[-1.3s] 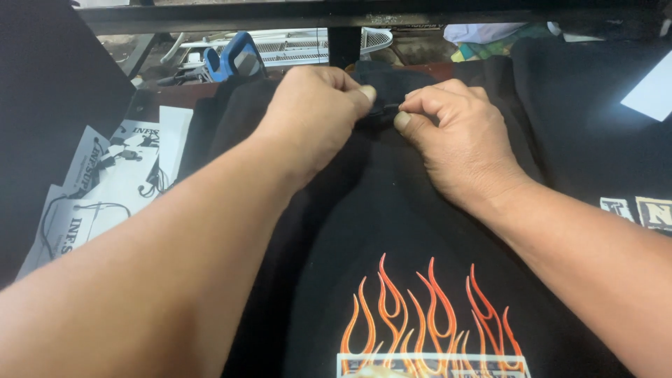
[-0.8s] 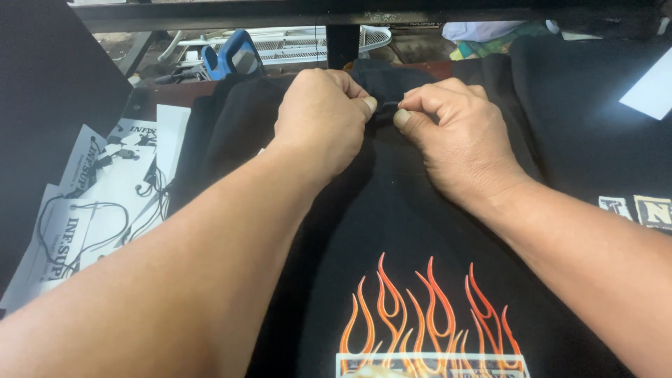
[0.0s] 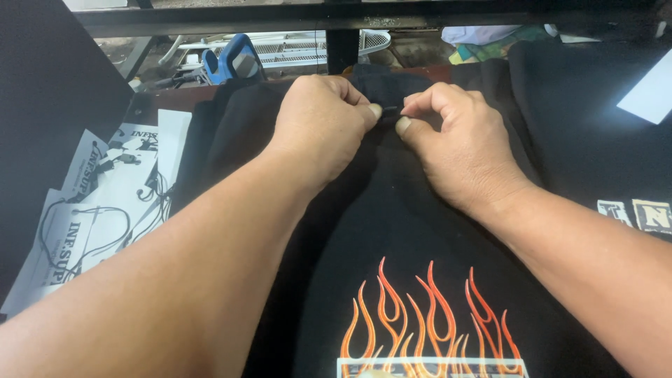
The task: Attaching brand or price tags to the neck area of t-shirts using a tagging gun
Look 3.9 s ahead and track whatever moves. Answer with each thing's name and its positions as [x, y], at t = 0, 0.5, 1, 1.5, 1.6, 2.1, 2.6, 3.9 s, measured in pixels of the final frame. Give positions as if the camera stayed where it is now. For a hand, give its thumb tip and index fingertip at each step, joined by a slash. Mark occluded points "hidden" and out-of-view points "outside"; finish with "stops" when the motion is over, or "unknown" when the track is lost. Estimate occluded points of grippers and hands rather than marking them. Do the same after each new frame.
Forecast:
black t-shirt with flame print: [415, 260] [413, 261] [413, 261] [414, 262] [414, 263] [413, 260] [412, 261] [418, 245]
white hang tag with black string: [264, 157] [265, 158] [275, 161] hidden hidden hidden hidden [317, 187]
left hand: [376, 109]/[368, 124] [375, 101]/[373, 118] [371, 87]/[370, 103] [341, 129]/[361, 111] [346, 128]/[364, 103] [364, 102]/[372, 100] [378, 109]/[374, 116] [334, 77]/[324, 78]
right hand: [405, 123]/[404, 117] [405, 121]/[405, 118] [404, 121]/[404, 119] [405, 122]/[405, 119] [405, 122]/[403, 119] [405, 121]/[404, 118] [403, 121]/[404, 119] [531, 68]/[523, 88]

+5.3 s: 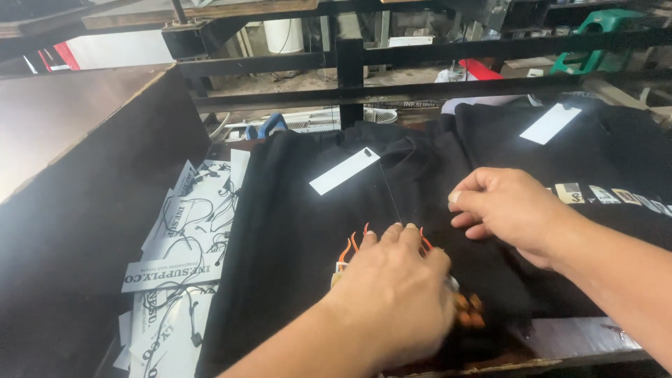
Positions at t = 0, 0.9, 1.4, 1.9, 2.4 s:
black t-shirt with flame print: [394, 231] [386, 211] [385, 204] [368, 189] [383, 217]
left hand: [473, 310]/[429, 272] [404, 243]/[373, 261] [384, 241]/[351, 262] [218, 213]/[216, 258] [247, 213]/[270, 244]
right hand: [455, 198]/[455, 206] [458, 171]/[470, 210] [452, 178]/[448, 180] [443, 141]/[425, 138] [447, 158]/[442, 141]

